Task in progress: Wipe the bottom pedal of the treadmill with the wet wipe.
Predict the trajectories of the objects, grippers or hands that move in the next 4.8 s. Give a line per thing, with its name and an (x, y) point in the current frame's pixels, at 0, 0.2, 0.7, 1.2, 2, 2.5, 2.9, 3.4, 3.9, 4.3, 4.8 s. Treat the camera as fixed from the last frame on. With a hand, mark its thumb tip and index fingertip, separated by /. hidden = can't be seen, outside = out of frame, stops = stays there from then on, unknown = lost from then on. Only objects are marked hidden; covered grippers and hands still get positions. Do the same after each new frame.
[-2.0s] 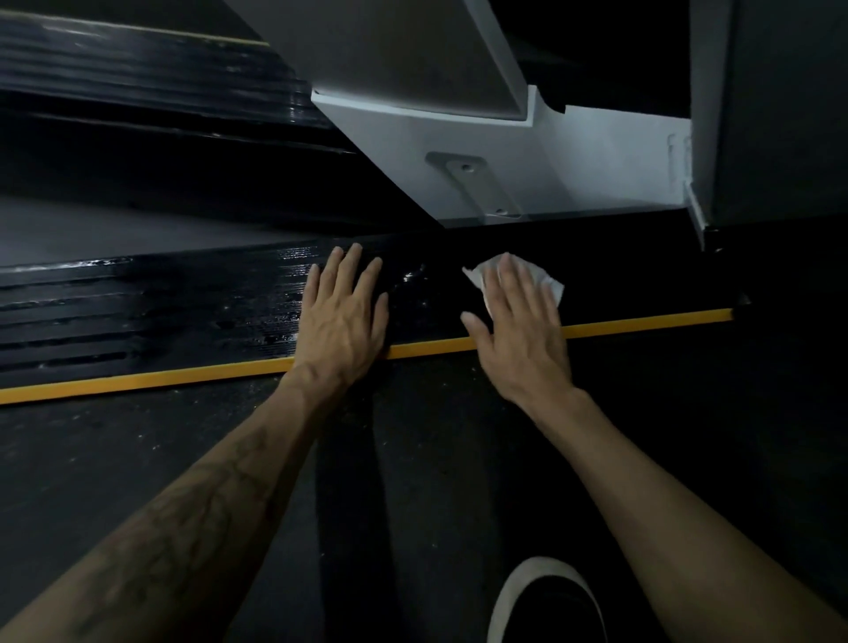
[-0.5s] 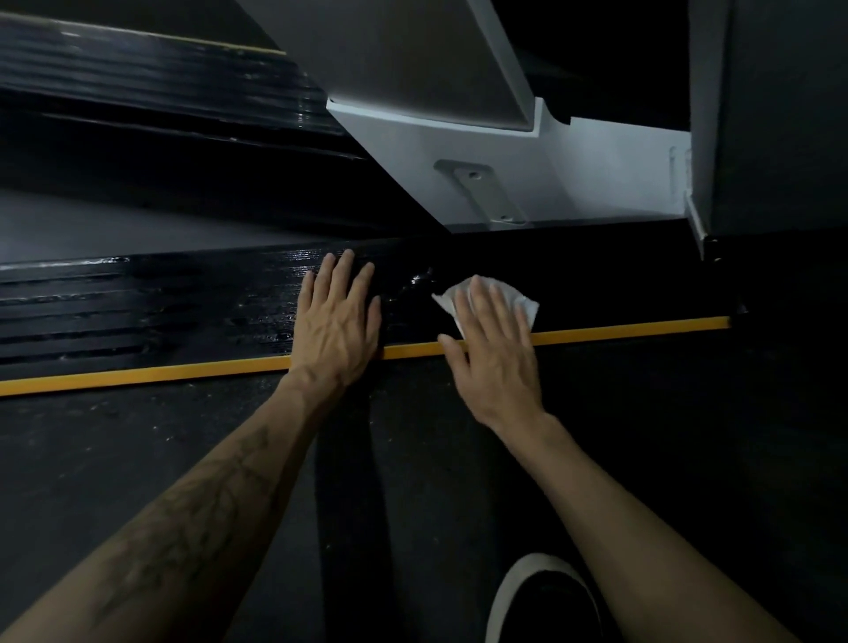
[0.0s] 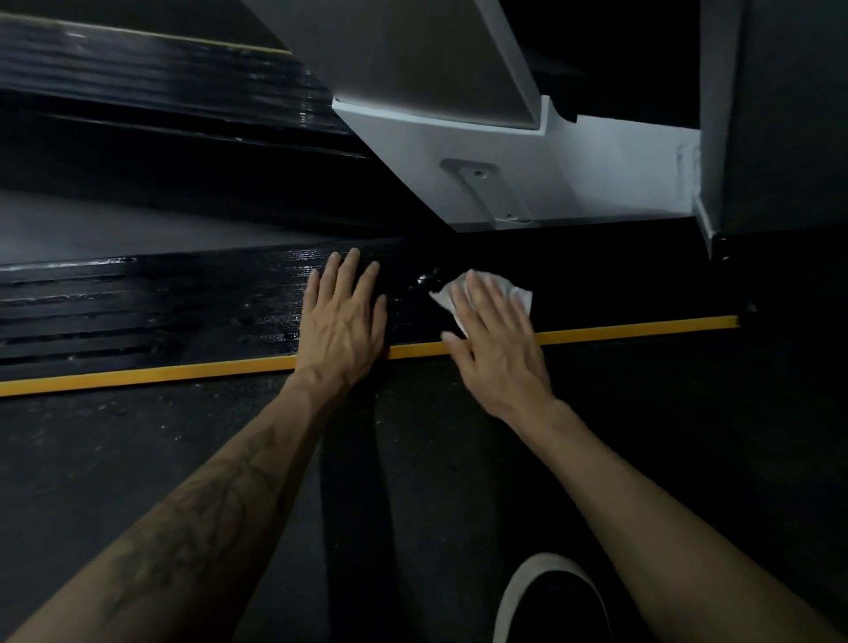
white wet wipe: (482, 297) (452, 297) (450, 275) (459, 273) (447, 298) (425, 288) (421, 265) (417, 276) (436, 278) (424, 271) (408, 265)
left hand: (380, 296)/(368, 260) (380, 297)/(368, 260) (353, 297)/(339, 261) (345, 296)/(332, 262) (346, 295)/(334, 258) (345, 297)/(334, 262) (345, 296)/(334, 262) (341, 295)/(334, 258) stops
right hand: (448, 332)/(461, 283) (411, 335)/(424, 284) (400, 307)/(428, 259) (408, 305)/(436, 256) (424, 341)/(423, 292) (400, 331)/(401, 283) (380, 307)/(397, 257) (373, 319)/(394, 268) (389, 311)/(422, 260) (385, 322)/(402, 263) (357, 315)/(380, 261)

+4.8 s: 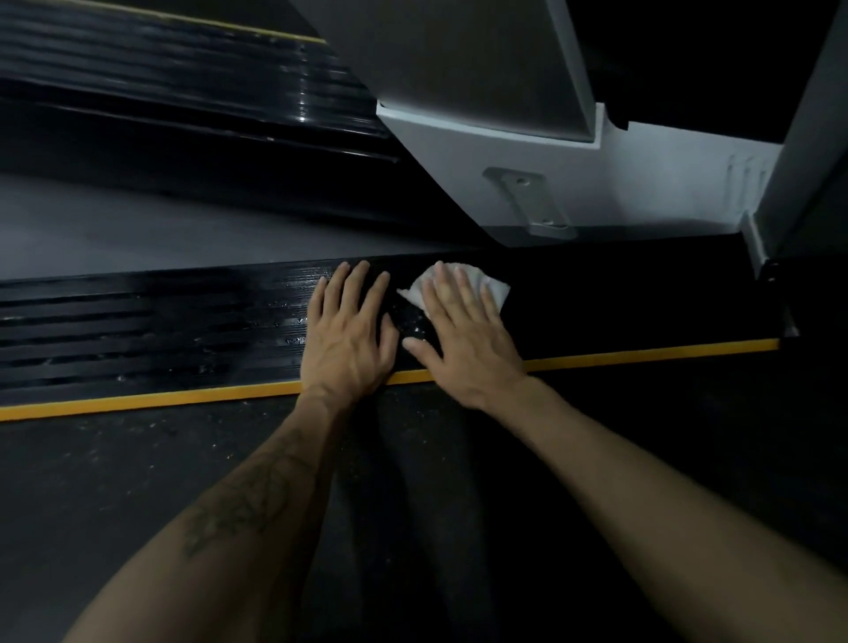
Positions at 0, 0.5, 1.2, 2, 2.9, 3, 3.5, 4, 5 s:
white wet wipe: (457, 288) (470, 277) (473, 297) (434, 285) (440, 290) (426, 322) (417, 330) (436, 319) (437, 316)
left hand: (386, 315)/(376, 273) (386, 315)/(377, 272) (387, 316)/(376, 273) (383, 317)/(377, 276) (381, 317)/(376, 276) (383, 313)/(375, 278) (369, 317)/(365, 279) (313, 325)/(301, 286) (312, 327)/(301, 286)
right hand: (409, 341)/(426, 280) (425, 311)/(443, 260) (451, 339)/(450, 287) (413, 331)/(405, 281) (411, 336)/(416, 280) (408, 379)/(398, 318) (387, 386)/(389, 320) (408, 361)/(417, 299) (394, 351)/(419, 295)

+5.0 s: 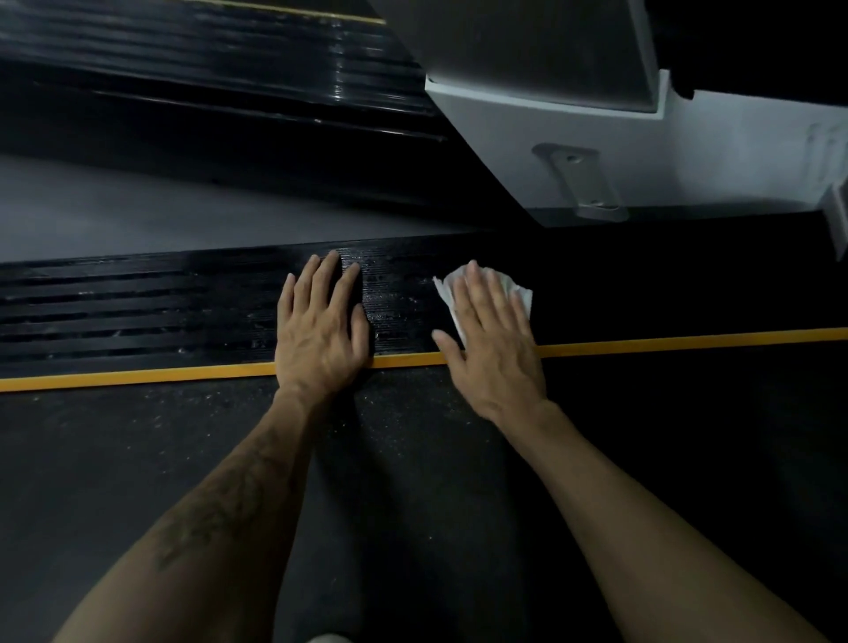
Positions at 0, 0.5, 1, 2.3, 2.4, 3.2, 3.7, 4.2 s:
white wet wipe: (484, 296) (481, 301) (479, 298) (434, 327) (458, 336) (431, 306) (429, 299) (459, 308)
left hand: (358, 305)/(348, 265) (357, 306)/(347, 265) (358, 306)/(347, 264) (356, 306)/(346, 265) (358, 306)/(347, 265) (356, 306)/(347, 265) (352, 308)/(346, 265) (291, 307)/(280, 265)
right hand: (440, 331)/(464, 275) (430, 335)/(462, 281) (435, 334)/(460, 281) (400, 377)/(414, 313) (433, 381)/(437, 321) (390, 351)/(409, 290) (379, 340)/(407, 276) (422, 345)/(445, 290)

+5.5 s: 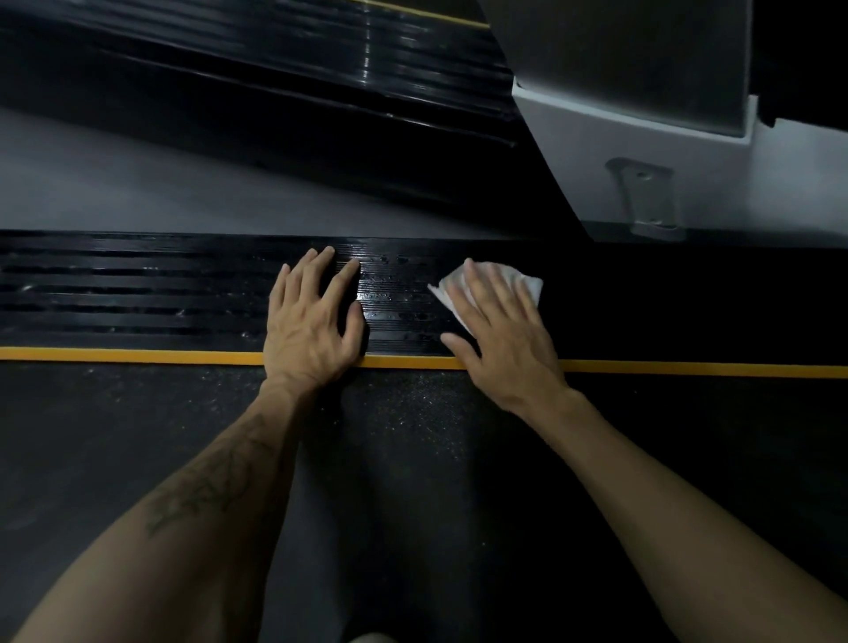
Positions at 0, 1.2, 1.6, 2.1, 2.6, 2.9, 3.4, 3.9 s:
white wet wipe: (488, 290) (491, 290) (474, 263) (481, 284) (440, 263) (471, 264) (466, 260) (446, 270)
right hand: (447, 334)/(459, 279) (459, 330)/(461, 274) (422, 295)/(449, 239) (428, 336)/(452, 282) (395, 310)/(415, 254) (432, 307)/(448, 257) (429, 302)/(441, 256) (407, 308)/(422, 264)

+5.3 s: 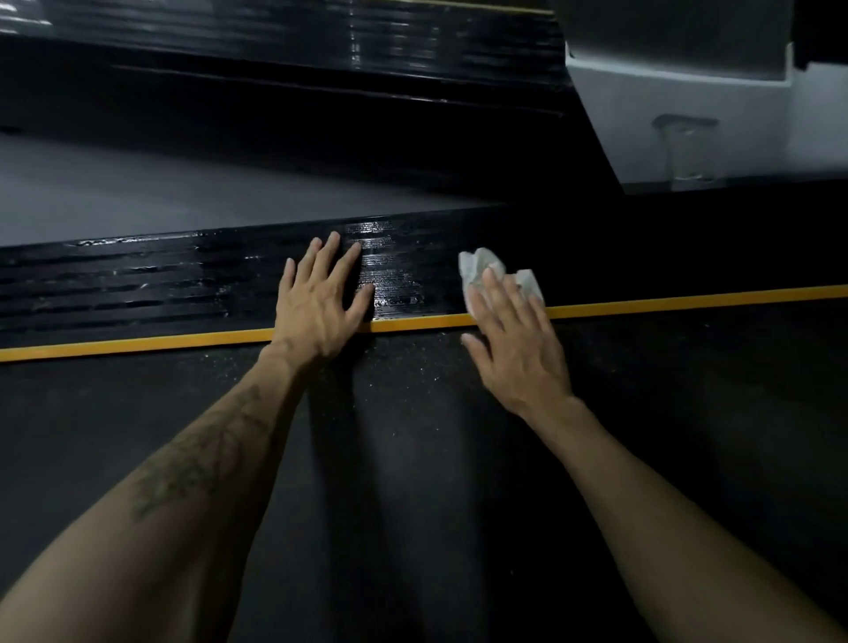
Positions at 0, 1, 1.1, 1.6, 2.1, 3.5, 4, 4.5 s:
white wet wipe: (498, 282) (467, 289) (477, 278) (461, 276) (441, 276) (436, 260) (435, 249) (434, 237)
left hand: (370, 282)/(353, 242) (363, 289)/(351, 245) (362, 288)/(349, 245) (358, 287)/(347, 244) (327, 277)/(313, 243) (329, 283)/(309, 244) (331, 282)/(314, 247) (330, 284)/(315, 255)
right hand: (469, 335)/(480, 285) (434, 342)/(448, 281) (431, 328)/(458, 268) (429, 329)/(442, 273) (407, 322)/(421, 268) (411, 309)/(421, 257) (411, 293)/(417, 251) (413, 281)/(417, 238)

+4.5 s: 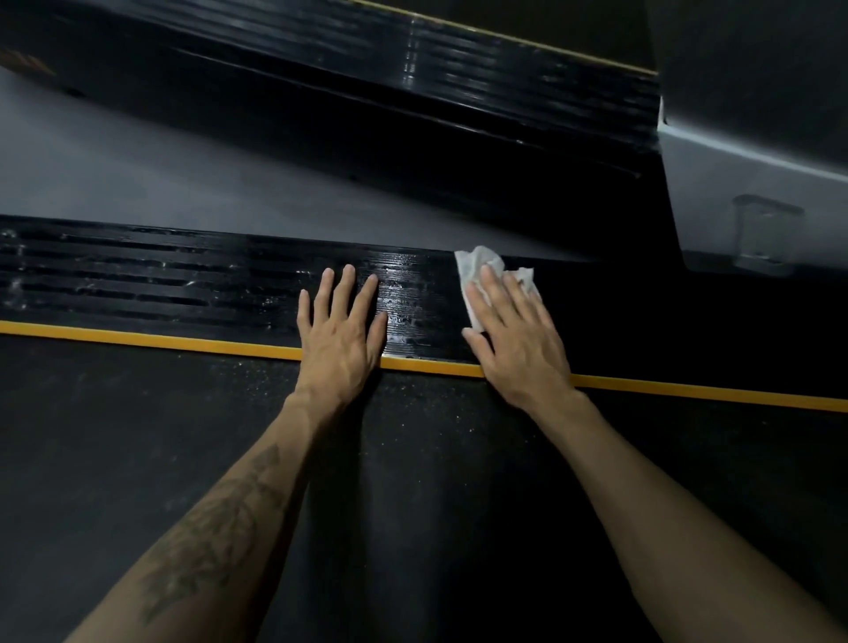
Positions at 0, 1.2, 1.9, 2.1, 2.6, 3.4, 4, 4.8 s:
white wet wipe: (494, 285) (456, 270) (401, 281) (411, 322) (422, 329) (390, 326) (401, 337) (382, 316)
left hand: (381, 314)/(368, 280) (343, 311)/(328, 275) (341, 311)/(328, 274) (339, 312)/(327, 273) (339, 314)/(328, 275) (337, 317)/(329, 277) (336, 322)/(325, 284) (337, 326)/(326, 282)
right hand: (467, 327)/(475, 281) (410, 310)/(437, 257) (362, 329)/(376, 273) (398, 375)/(393, 320) (414, 382)/(407, 327) (363, 386)/(369, 325) (384, 394)/(381, 330) (360, 390)/(357, 308)

